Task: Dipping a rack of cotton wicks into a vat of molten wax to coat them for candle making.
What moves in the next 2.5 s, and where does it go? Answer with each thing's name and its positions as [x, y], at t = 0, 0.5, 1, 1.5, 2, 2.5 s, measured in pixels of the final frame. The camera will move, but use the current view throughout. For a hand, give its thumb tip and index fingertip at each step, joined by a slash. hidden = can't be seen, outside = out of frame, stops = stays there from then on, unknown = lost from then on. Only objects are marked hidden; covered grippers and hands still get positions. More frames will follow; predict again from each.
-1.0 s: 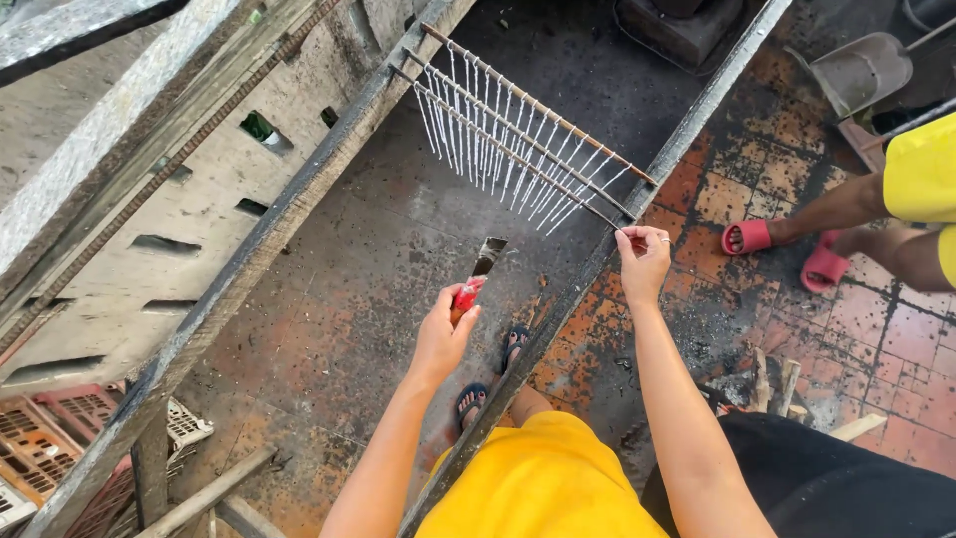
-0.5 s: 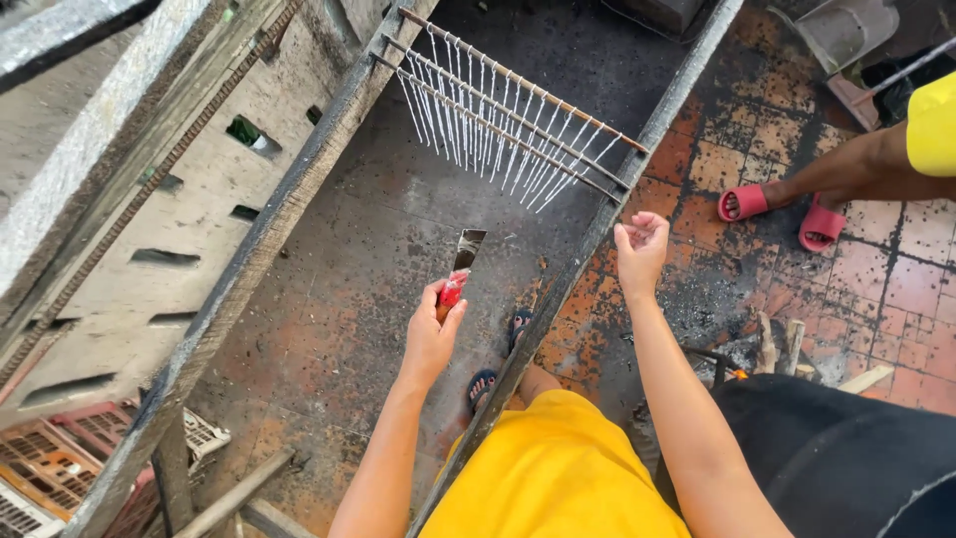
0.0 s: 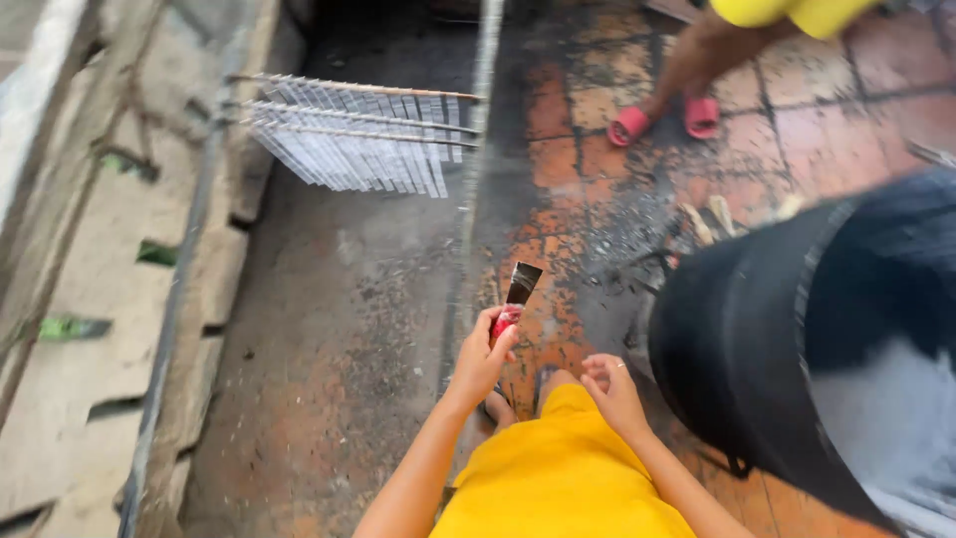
red-handled metal scraper: [514, 302] [841, 481] [821, 536] [868, 510] [868, 517] [886, 505]
left hand: [512, 329]/[512, 312] [839, 481]/[821, 499] outside [835, 532]/[871, 519] outside/[876, 509] outside/[887, 497]
right hand: [585, 376]/[589, 362] [846, 520]/[874, 487] outside/[838, 535] outside/[887, 516] [858, 502]/[878, 486] [896, 516]/[891, 511]

